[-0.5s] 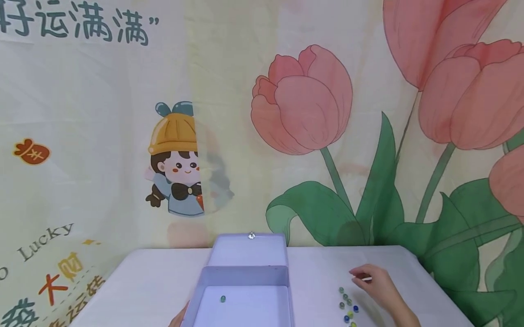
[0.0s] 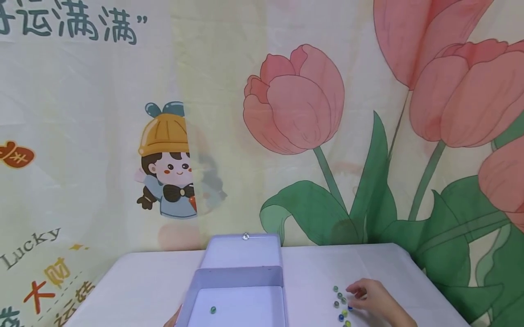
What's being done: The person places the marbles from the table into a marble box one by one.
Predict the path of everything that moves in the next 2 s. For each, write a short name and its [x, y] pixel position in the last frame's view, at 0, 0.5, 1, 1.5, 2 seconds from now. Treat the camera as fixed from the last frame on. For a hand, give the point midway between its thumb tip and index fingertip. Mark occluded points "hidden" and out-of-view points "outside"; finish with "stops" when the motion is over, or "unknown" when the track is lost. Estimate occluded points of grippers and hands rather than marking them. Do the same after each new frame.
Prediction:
dark blue glass marble: [350, 306] [349, 307] [350, 308] [350, 308] [340, 296]
right hand: [331, 295] [333, 303] [334, 305] [334, 305] [327, 297]

